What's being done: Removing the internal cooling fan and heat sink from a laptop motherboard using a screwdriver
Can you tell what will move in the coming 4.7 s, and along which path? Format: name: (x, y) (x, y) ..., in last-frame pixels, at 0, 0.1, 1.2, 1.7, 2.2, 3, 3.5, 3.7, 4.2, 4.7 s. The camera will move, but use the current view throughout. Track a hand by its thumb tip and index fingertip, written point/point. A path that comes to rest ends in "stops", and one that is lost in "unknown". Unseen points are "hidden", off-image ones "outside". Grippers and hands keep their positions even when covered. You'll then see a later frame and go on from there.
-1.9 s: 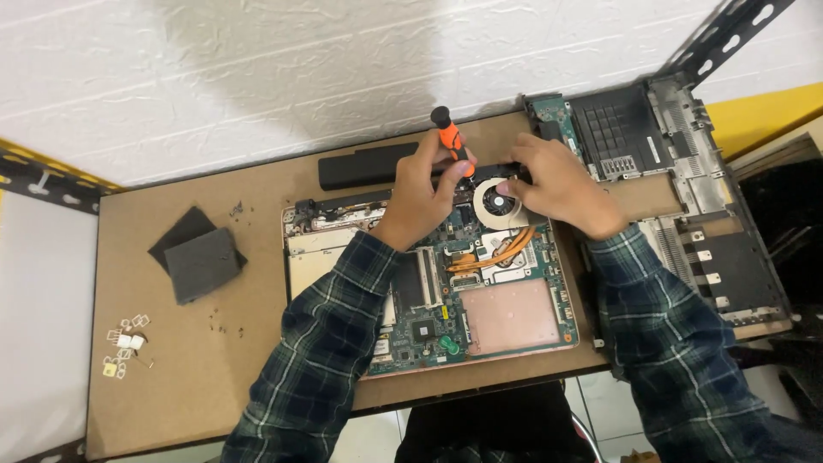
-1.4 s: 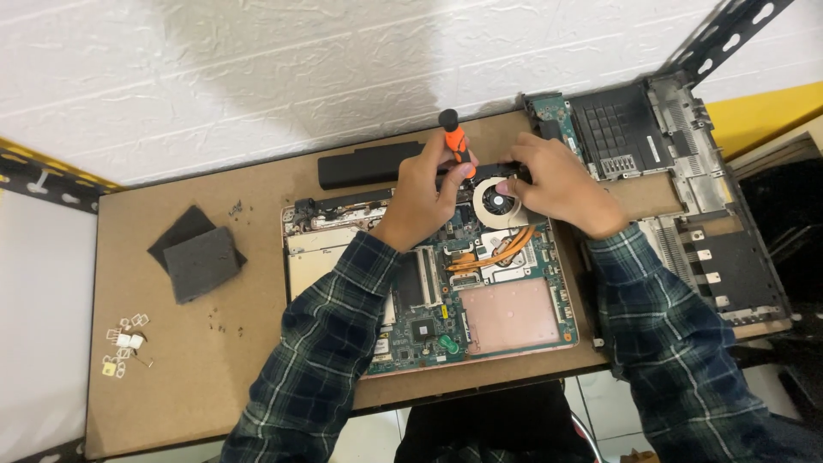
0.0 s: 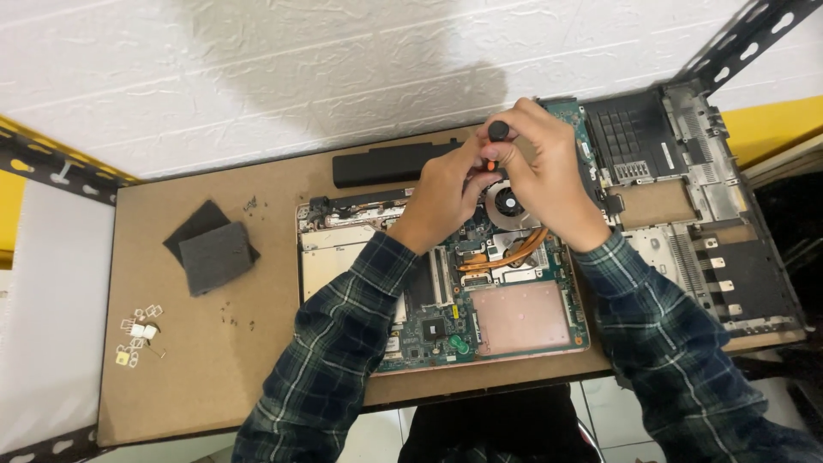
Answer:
left hand: (498, 174)/(491, 119) (499, 173)/(491, 119) (498, 168)/(499, 162) (504, 167)/(496, 148) (499, 171)/(515, 146) (518, 174)/(496, 163) (502, 172)/(499, 161) (502, 174)/(485, 171) (495, 169)/(501, 148) (494, 164)/(498, 156)
right hand: (478, 144)/(477, 138) (481, 142)/(478, 138) (493, 138)/(477, 131) (494, 138)/(476, 129) (484, 140)/(483, 128) (482, 144)/(486, 138) (492, 139)/(484, 129) (482, 146)/(482, 129) (494, 141)/(476, 115) (499, 135)/(477, 124)

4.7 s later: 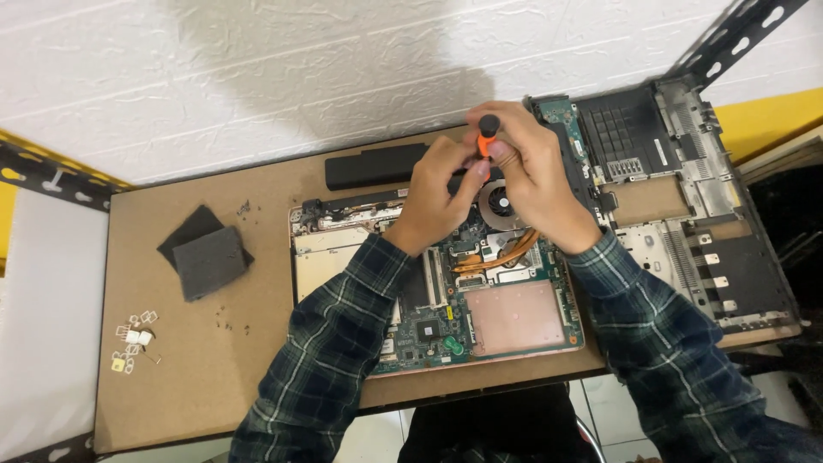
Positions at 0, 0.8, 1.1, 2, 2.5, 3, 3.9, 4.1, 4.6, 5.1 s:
left hand: (485, 165)/(488, 156) (488, 169)/(485, 158) (503, 174)/(490, 147) (494, 171)/(489, 162) (497, 176)/(484, 167) (495, 177)/(484, 169) (494, 177)/(485, 169) (499, 184)/(476, 173) (498, 186)/(476, 173) (461, 182)/(475, 172)
right hand: (487, 135)/(465, 125) (492, 137)/(473, 121) (486, 139)/(475, 113) (484, 142)/(470, 141) (479, 147)/(469, 142) (477, 147)/(469, 131) (492, 134)/(479, 119) (475, 147)/(475, 138) (475, 149)/(470, 138) (494, 135)/(482, 129)

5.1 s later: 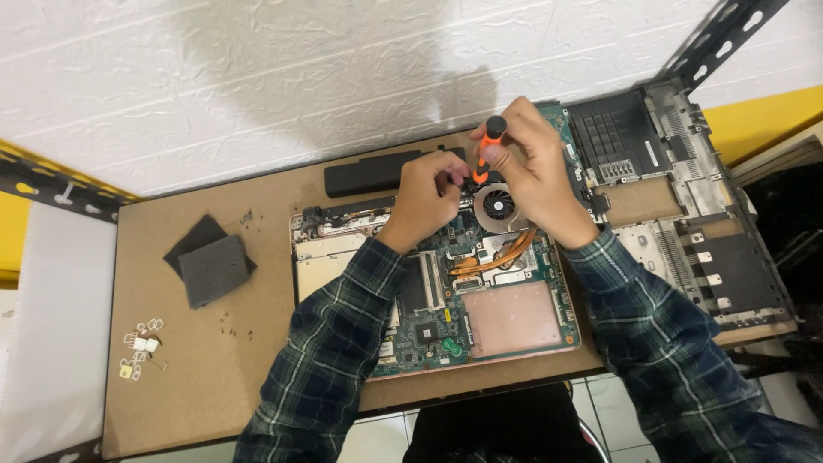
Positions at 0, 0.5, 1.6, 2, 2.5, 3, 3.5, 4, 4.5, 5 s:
orange and black screwdriver: (487, 150) (496, 146) (501, 160) (500, 160) (505, 157) (502, 188) (488, 177) (474, 184) (475, 187) (480, 189)
left hand: (455, 187)/(468, 177) (479, 197)/(480, 183) (263, 338)/(269, 326) (233, 398)/(209, 378) (232, 394)/(209, 371) (407, 258)/(402, 229) (495, 213)/(491, 202) (487, 219)/(490, 202) (488, 218)/(487, 205) (489, 221)/(485, 210)
right hand: (482, 141)/(471, 135) (492, 135)/(479, 128) (506, 156)/(495, 142) (502, 151)/(495, 137) (508, 146)/(502, 135) (483, 175)/(504, 177) (459, 175)/(476, 165) (472, 169)/(449, 143) (471, 174)/(452, 153) (476, 173)/(454, 158)

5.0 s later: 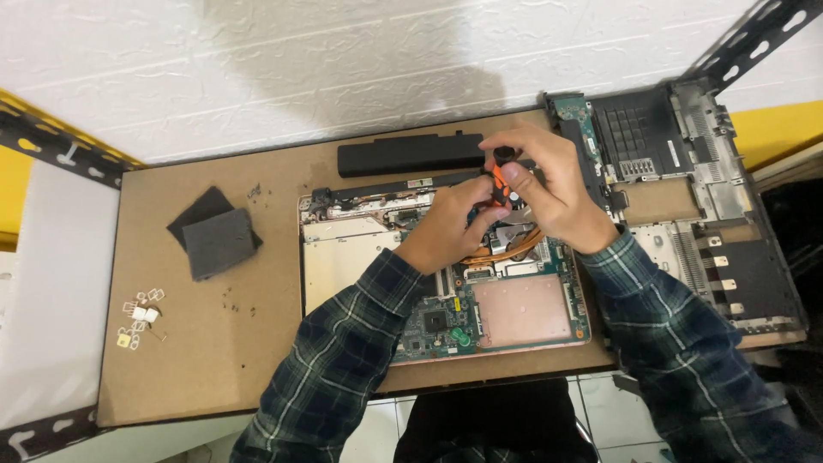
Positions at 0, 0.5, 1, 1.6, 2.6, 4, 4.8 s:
orange and black screwdriver: (502, 177) (509, 185) (521, 186) (516, 180) (510, 187) (514, 182) (516, 180)
right hand: (503, 159)/(480, 143) (493, 175)/(484, 144) (508, 178)/(495, 150) (512, 164)/(493, 139) (488, 187)/(479, 154) (501, 178)/(485, 145) (498, 181)/(488, 150)

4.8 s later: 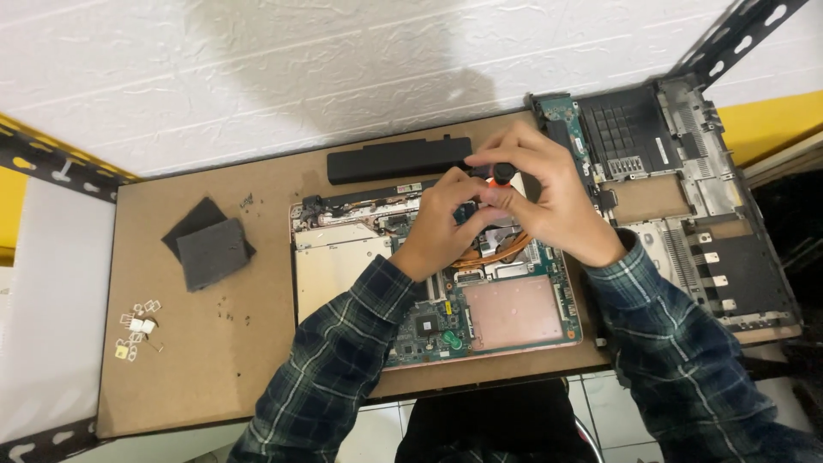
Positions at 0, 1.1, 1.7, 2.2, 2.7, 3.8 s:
left hand: (503, 211)/(498, 198) (509, 219)/(488, 195) (500, 211)/(498, 200) (500, 213)/(496, 203) (498, 210)/(494, 200) (498, 214)/(481, 204)
right hand: (477, 187)/(466, 156) (484, 181)/(464, 153) (487, 174)/(461, 150) (485, 177)/(462, 148) (489, 172)/(462, 148) (472, 194)/(461, 148)

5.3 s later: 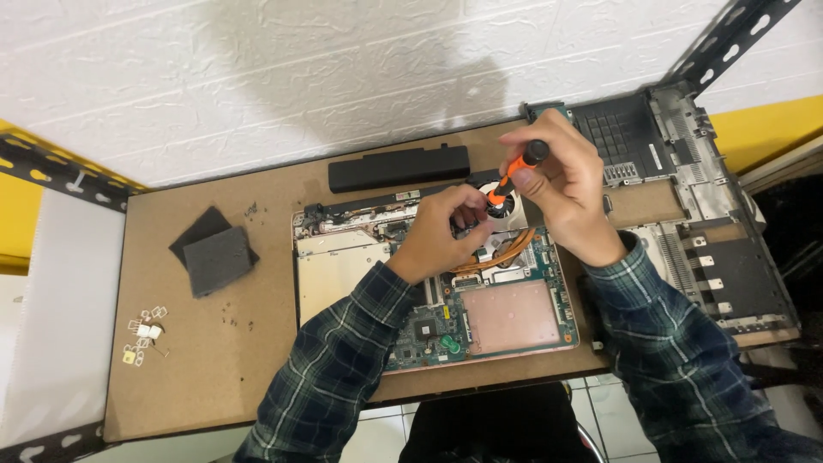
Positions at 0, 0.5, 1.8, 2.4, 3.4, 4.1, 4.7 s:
orange and black screwdriver: (513, 175) (553, 159) (501, 187) (501, 187) (519, 180) (533, 168) (521, 184)
left hand: (490, 231)/(486, 211) (474, 199)/(478, 195) (228, 382)/(228, 367) (235, 384)/(229, 373) (209, 362)/(214, 351) (525, 206)/(532, 189) (521, 213)/(524, 199)
right hand: (516, 162)/(501, 141) (562, 147)/(553, 123) (496, 173)/(496, 159) (497, 171)/(497, 157) (519, 172)/(519, 147) (508, 175)/(516, 145) (521, 182)/(505, 166)

